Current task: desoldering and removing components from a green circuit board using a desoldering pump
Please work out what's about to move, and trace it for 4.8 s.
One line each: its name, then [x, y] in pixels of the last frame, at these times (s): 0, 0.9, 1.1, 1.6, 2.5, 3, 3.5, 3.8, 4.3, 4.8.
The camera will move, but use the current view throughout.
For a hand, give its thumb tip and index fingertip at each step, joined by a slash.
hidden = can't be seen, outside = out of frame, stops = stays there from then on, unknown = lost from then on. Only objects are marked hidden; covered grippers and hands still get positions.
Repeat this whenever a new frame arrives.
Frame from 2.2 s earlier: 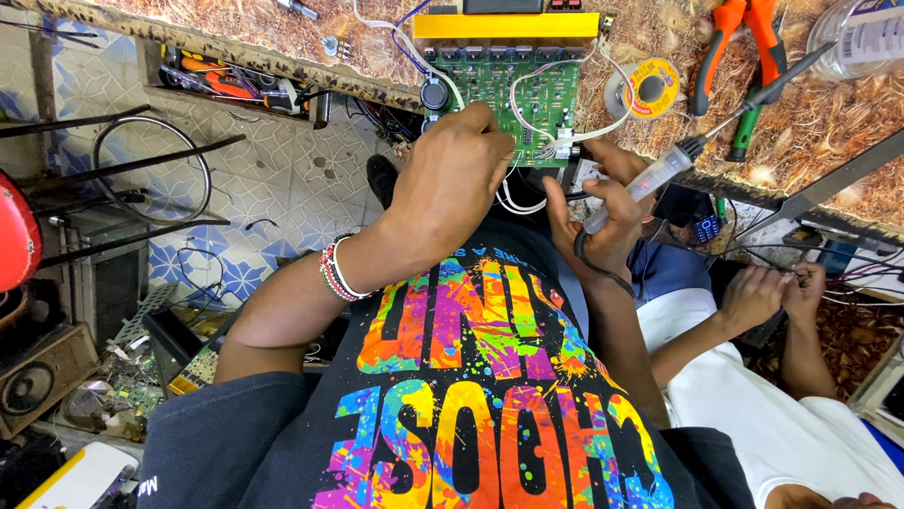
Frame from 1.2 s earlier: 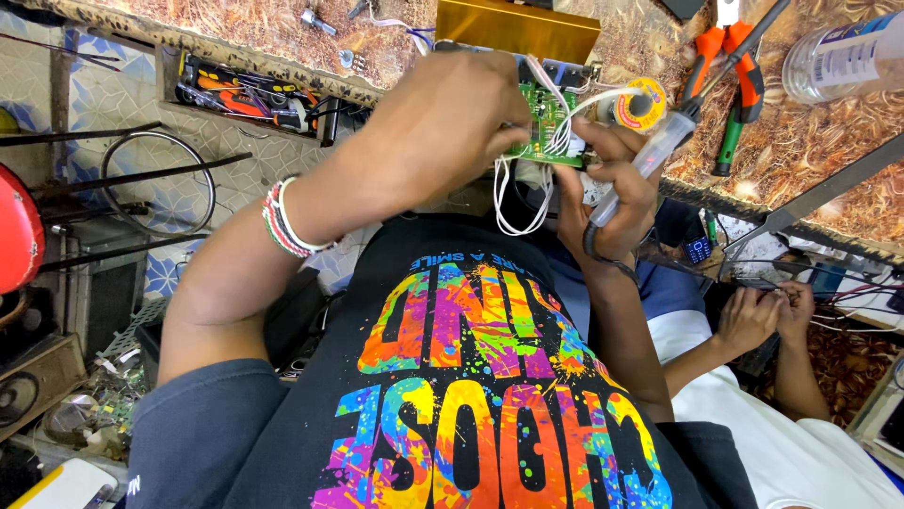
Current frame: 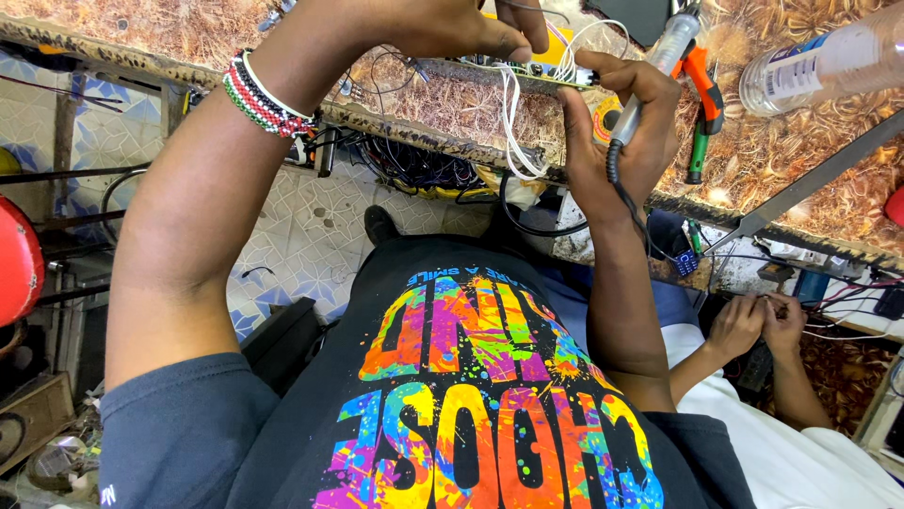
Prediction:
soldering iron with clear handle: [664, 57] [696, 35] [705, 38] [747, 215] [705, 241] [708, 241] [697, 237] [669, 218] [635, 195] [626, 188]
left hand: [527, 54]/[533, 55] [540, 30]/[546, 25] [544, 31]/[545, 28] [546, 33]/[547, 35] [547, 36]/[543, 29] [545, 33]/[543, 30] [547, 35]/[547, 34] [549, 37]/[549, 36] [552, 35]/[547, 35] [551, 37]/[550, 42]
right hand: [566, 85]/[610, 88] [576, 67]/[616, 63] [578, 74]/[623, 65] [764, 254]/[759, 203] [740, 252]/[732, 252] [745, 256]/[740, 255] [695, 258]/[731, 249] [676, 243]/[708, 238] [642, 218]/[666, 217] [630, 213]/[655, 209]

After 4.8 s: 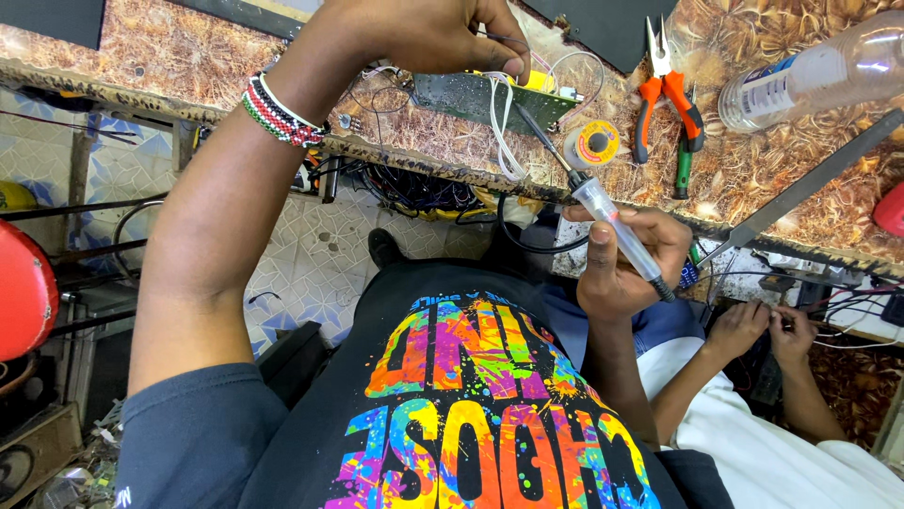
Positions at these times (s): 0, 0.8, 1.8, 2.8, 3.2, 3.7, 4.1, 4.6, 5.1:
green circuit board with gold heatsink: [492, 99] [492, 97] [491, 98] [489, 110] [504, 124] [483, 152] [466, 137] stops
soldering iron with clear handle: [600, 205] [599, 200] [598, 199] [665, 163] [613, 127] [597, 193] [556, 180] [514, 218] [512, 215]
left hand: [524, 68]/[524, 72] [525, 70]/[525, 72] [526, 71]/[525, 74] [514, 87]/[521, 83] [508, 104]/[513, 116] [472, 179]/[482, 150] [411, 221]/[433, 220] [454, 249]/[468, 266] [461, 246]/[479, 240]
right hand: [605, 228]/[630, 224] [601, 222]/[629, 219] [607, 214]/[630, 223] [610, 197]/[624, 185] [551, 149]/[568, 155] [524, 203]/[549, 216] [509, 197]/[518, 196] [464, 255]/[485, 253] [475, 243]/[482, 249]

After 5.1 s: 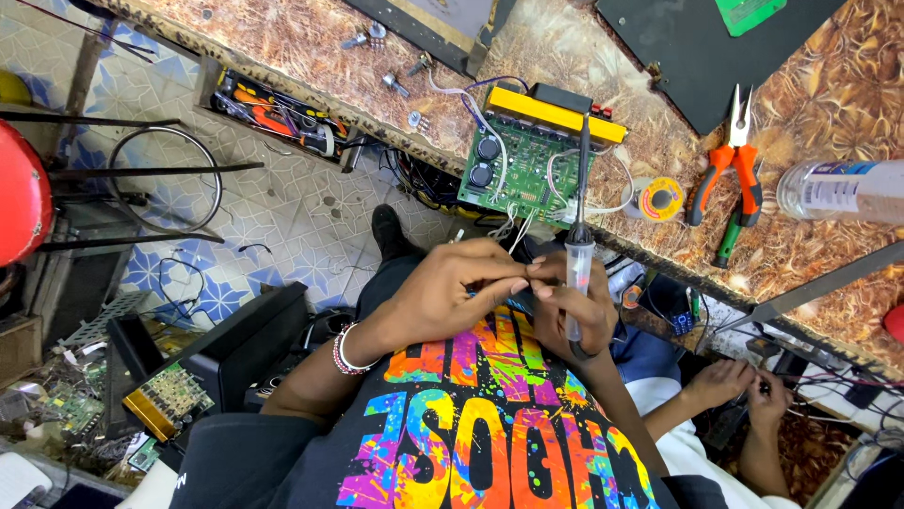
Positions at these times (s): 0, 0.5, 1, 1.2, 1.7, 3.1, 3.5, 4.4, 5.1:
soldering iron with clear handle: [579, 262] [612, 255] [604, 262] [651, 261] [618, 258] [627, 268] [630, 262] [631, 254] [663, 260]
thin piece of wire: [528, 279] [547, 270] [541, 273] [528, 247] hidden hidden hidden [466, 278] hidden
left hand: [521, 279]/[539, 277] [523, 271]/[537, 260] [524, 268]/[530, 254] [510, 245]/[515, 229] [515, 242]/[519, 241] [530, 202]/[541, 202] [540, 202]/[530, 205] [535, 207]/[528, 211] [537, 209]/[538, 206]
right hand: [535, 279]/[541, 287] [546, 270]/[566, 284] [557, 279]/[567, 291] [588, 266]/[596, 283] [553, 267]/[550, 265] [556, 236]/[575, 253] [555, 227]/[580, 244] [563, 220]/[579, 235] [564, 229]/[596, 246]

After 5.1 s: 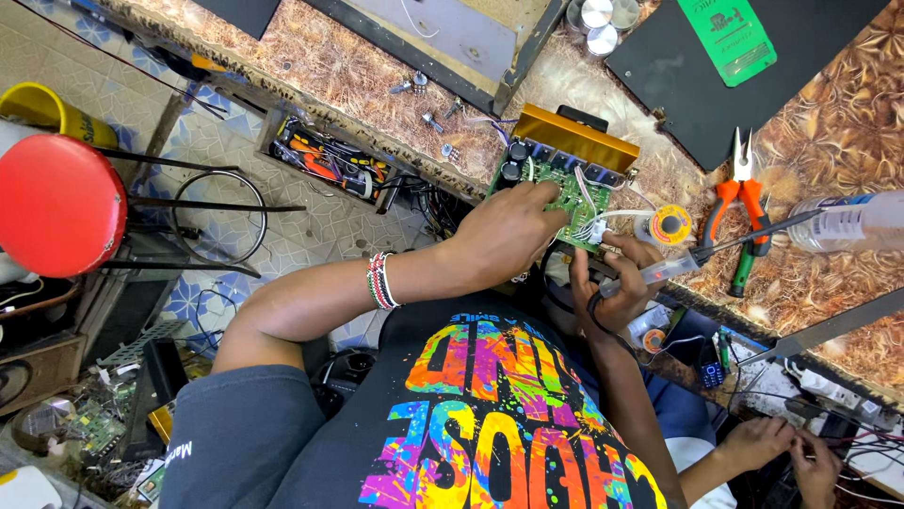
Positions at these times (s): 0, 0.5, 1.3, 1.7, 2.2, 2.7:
green circuit board with gold heatsink: [558, 184] [604, 187] [599, 168] [583, 142] stops
soldering iron with clear handle: [671, 269] [743, 221] [768, 185] [816, 230] [771, 344] [746, 334]
left hand: [555, 225]/[557, 223] [598, 178]/[596, 179] [609, 155]/[606, 154] [618, 127]/[603, 130] [610, 122]/[598, 116] [614, 122]/[600, 119]
right hand: [579, 241]/[609, 256] [623, 206]/[662, 218] [638, 178]/[687, 178] [719, 257]/[760, 221] [799, 361]/[783, 335] [767, 342]/[766, 341]

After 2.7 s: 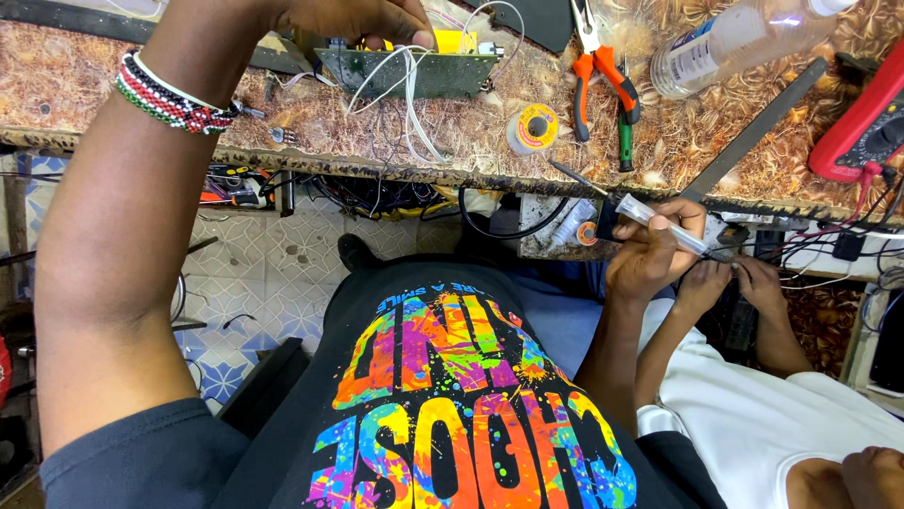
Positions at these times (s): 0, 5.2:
soldering iron with clear handle: [643, 215] [538, 160]
right hand: [661, 216]/[662, 213] [550, 179]/[559, 160]

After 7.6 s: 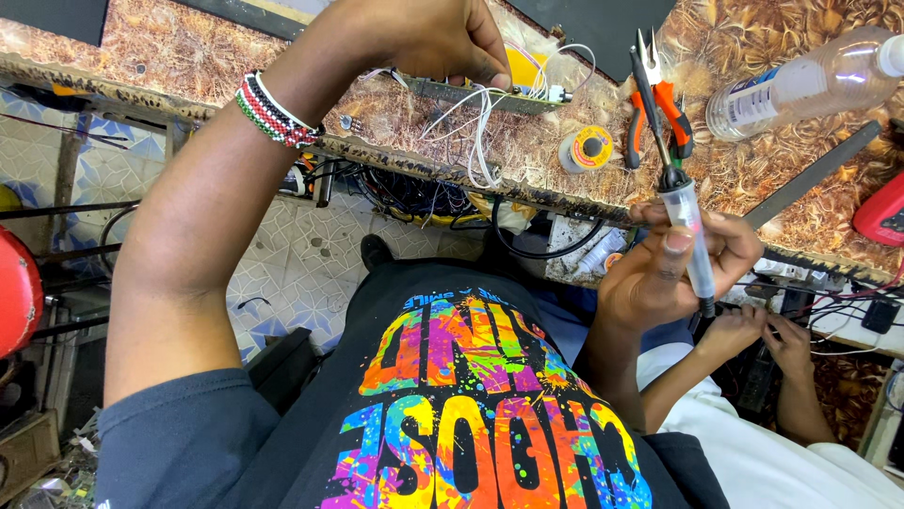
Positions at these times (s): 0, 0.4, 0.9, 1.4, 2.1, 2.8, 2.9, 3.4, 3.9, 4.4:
green circuit board with gold heatsink: [487, 95] [506, 118] [469, 141] stops
soldering iron with clear handle: [682, 209] [619, 150] [566, 184] [562, 188] [564, 189] [587, 185] [586, 187] [587, 193] [598, 192] [601, 184]
thin piece of wire: [444, 163] [444, 163] [444, 163] [450, 186] [459, 213] [456, 238] stops
left hand: [503, 87]/[502, 86] [499, 124]/[500, 125] [471, 190]/[482, 182] [470, 200]/[486, 186] [457, 213]/[468, 199] [444, 221]/[441, 225] [429, 209]/[427, 232] [405, 193]/[404, 189] [241, 138]/[225, 112] [390, 185]/[393, 179]
right hand: [686, 237]/[716, 226] [554, 182]/[587, 159] [512, 195]/[530, 193] [510, 192]/[531, 193] [514, 194]/[533, 196] [537, 197]/[555, 195] [539, 198]/[556, 194] [539, 210]/[557, 207] [549, 211]/[570, 207] [570, 212]/[578, 197]

